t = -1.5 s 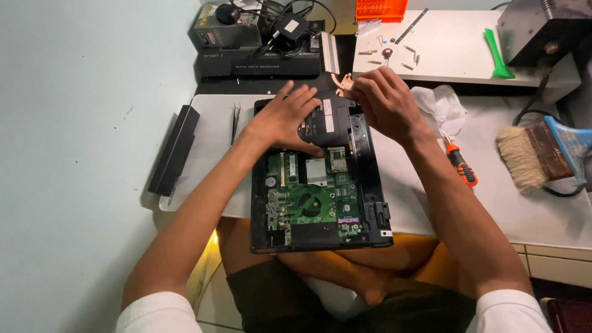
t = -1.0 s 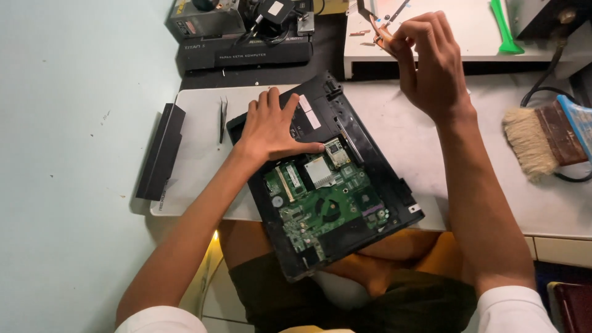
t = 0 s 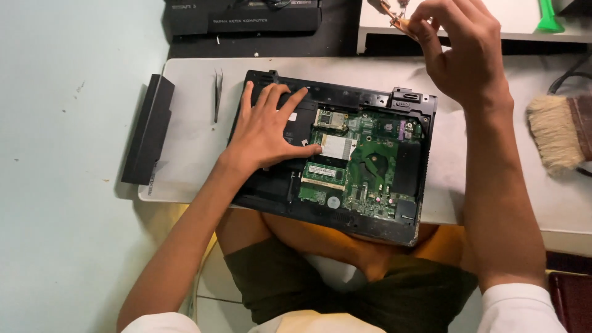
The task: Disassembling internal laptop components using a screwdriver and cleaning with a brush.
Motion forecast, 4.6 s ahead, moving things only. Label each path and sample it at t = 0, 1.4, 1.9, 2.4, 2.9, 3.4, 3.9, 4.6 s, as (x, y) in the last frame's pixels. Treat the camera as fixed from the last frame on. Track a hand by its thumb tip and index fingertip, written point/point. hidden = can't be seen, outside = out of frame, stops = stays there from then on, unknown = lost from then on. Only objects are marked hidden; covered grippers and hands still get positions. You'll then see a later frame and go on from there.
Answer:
black laptop with exposed motherboard: (331, 159) (327, 136) (324, 136) (319, 140) stops
copper heatsink with heat pipe: (396, 17) (437, 32) (418, 44) (382, 72) (363, 87) (364, 90) (364, 91) (377, 89)
left hand: (317, 153)/(303, 89) (285, 109)/(292, 102) (301, 114)/(301, 112) (331, 81)/(327, 86) (342, 80)/(339, 78) (337, 84)/(338, 82) stops
right hand: (409, 21)/(420, 22) outside (413, 17)/(415, 19) (381, 68)/(379, 67) (375, 89)/(367, 83) (377, 91)/(372, 91) (377, 90)/(369, 87) (371, 96)/(366, 81)

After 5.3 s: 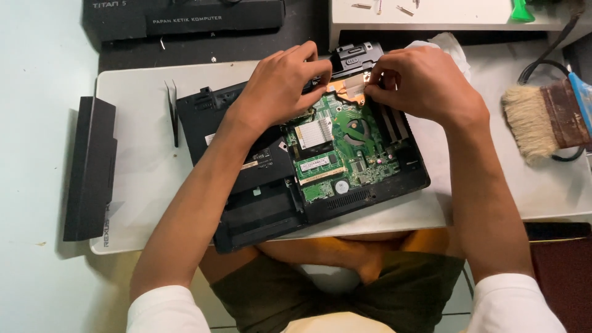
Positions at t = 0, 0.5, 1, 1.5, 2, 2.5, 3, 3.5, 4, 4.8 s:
orange and black screwdriver: hidden hidden (473, 134) (508, 99) (477, 99) (436, 99) (378, 98) (407, 69) (408, 81) (446, 46)
crumpled white tissue: (446, 50) (446, 50) (446, 50) (446, 50) (441, 60) (450, 49) (318, 82) (191, 69) (104, 60) (104, 60)
left hand: (319, 86)/(319, 82) (320, 89)/(319, 85) (320, 84)/(323, 70) (321, 84)/(317, 78) (319, 85)/(316, 79) (319, 84)/(315, 76) (322, 55)/(342, 48) (124, 70)/(126, 58) (177, 45)/(157, 26) (300, 90)/(300, 84)
right hand: (373, 88)/(382, 81) (374, 85)/(379, 78) (456, 114)/(477, 112) (498, 52)/(474, 54) (458, 58)/(451, 44) (434, 47)/(441, 41) (344, 83)/(349, 47) (419, 34)/outside (398, 53)/(390, 23) (443, 53)/(442, 37)

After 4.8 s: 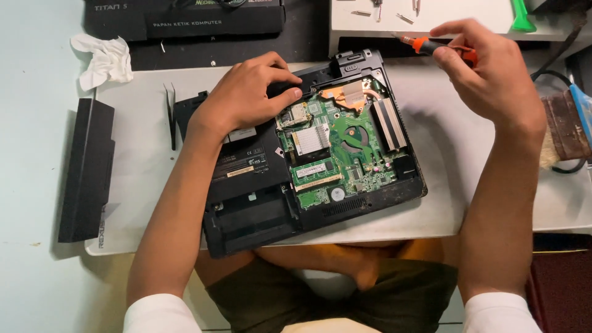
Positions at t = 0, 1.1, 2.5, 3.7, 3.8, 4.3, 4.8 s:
orange and black screwdriver: (438, 48) (413, 59) (390, 57) (391, 54) (393, 51) (390, 49) (398, 50)
left hand: (294, 91)/(295, 85) (298, 94)/(301, 91) (303, 103)/(306, 99) (305, 102)/(306, 99) (305, 100)/(306, 98) (303, 98)/(305, 98) (297, 93)/(297, 92)
right hand: (438, 55)/(437, 40) (405, 56)/(416, 51) (374, 38)/(403, 22) (369, 50)/(401, 24) (384, 58)/(397, 22) (381, 51)/(399, 22) (392, 48)/(419, 36)

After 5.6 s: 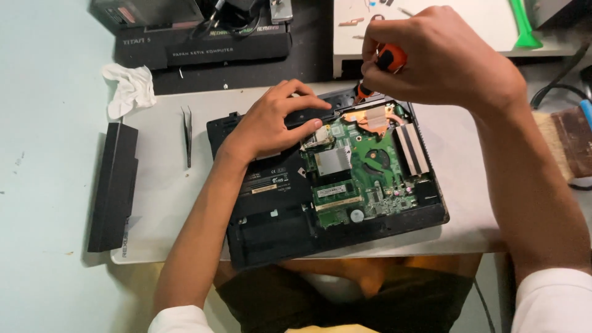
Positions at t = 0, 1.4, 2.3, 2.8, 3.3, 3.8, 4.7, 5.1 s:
orange and black screwdriver: (376, 72) (364, 85) (364, 85) (363, 87) (361, 73) (353, 74) (355, 75) (359, 75)
left hand: (317, 126)/(325, 111) (318, 124)/(315, 115) (319, 126)/(314, 117) (361, 125)/(351, 89) (359, 105)/(357, 88) (356, 106)/(351, 86) (358, 107)/(358, 88) (355, 105)/(356, 94)
right hand: (375, 71)/(376, 60) (361, 83)/(362, 73) (360, 83)/(364, 76) (341, 86)/(366, 74) (335, 74)/(373, 60) (326, 76)/(377, 70) (335, 85)/(371, 70) (337, 81)/(368, 67)

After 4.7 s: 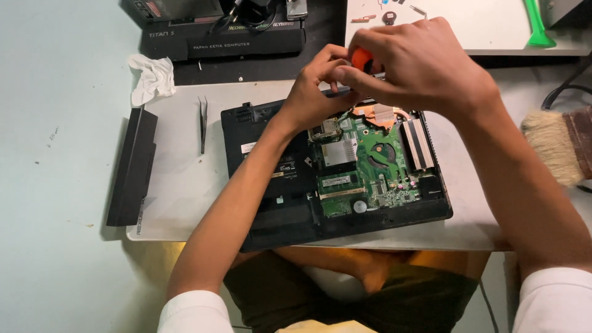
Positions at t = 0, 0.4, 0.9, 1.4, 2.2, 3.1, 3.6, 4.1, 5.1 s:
orange and black screwdriver: (360, 67) (364, 67) (366, 74) (366, 72) (362, 71) (379, 64) (405, 50) (398, 53) (365, 77)
left hand: (363, 100)/(364, 81) (361, 97)/(362, 86) (363, 102)/(368, 81) (363, 104)/(363, 83) (341, 89)/(357, 91) (368, 137)/(369, 90) (385, 130)/(374, 99) (384, 127)/(372, 96) (339, 104)/(341, 102)
right hand: (339, 76)/(376, 62) (340, 72)/(373, 59) (342, 70)/(361, 52) (332, 78)/(384, 64) (356, 77)/(365, 58) (366, 50)/(392, 47) (395, 22)/(443, 36) (384, 21)/(438, 30) (366, 78)/(373, 67)

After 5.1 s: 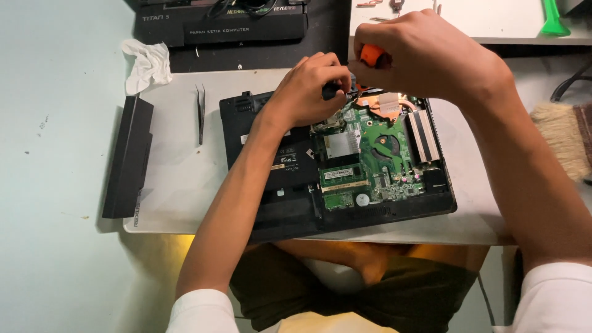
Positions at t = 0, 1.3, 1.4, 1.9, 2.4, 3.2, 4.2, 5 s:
orange and black screwdriver: (368, 67) (368, 56) (371, 58) (367, 56) (365, 54) (366, 58) (375, 61) (365, 73)
left hand: (340, 95)/(343, 93) (364, 84)/(369, 69) (366, 85)/(369, 68) (370, 90)/(363, 64) (362, 87)/(365, 64) (369, 91)/(369, 71) (338, 77)/(348, 88) (341, 92)/(348, 95)
right hand: (369, 68)/(377, 57) (358, 71)/(362, 30) (347, 49)/(375, 35) (336, 57)/(387, 50) (348, 62)/(367, 38) (336, 52)/(388, 51) (363, 73)/(410, 64) (368, 76)/(377, 78)

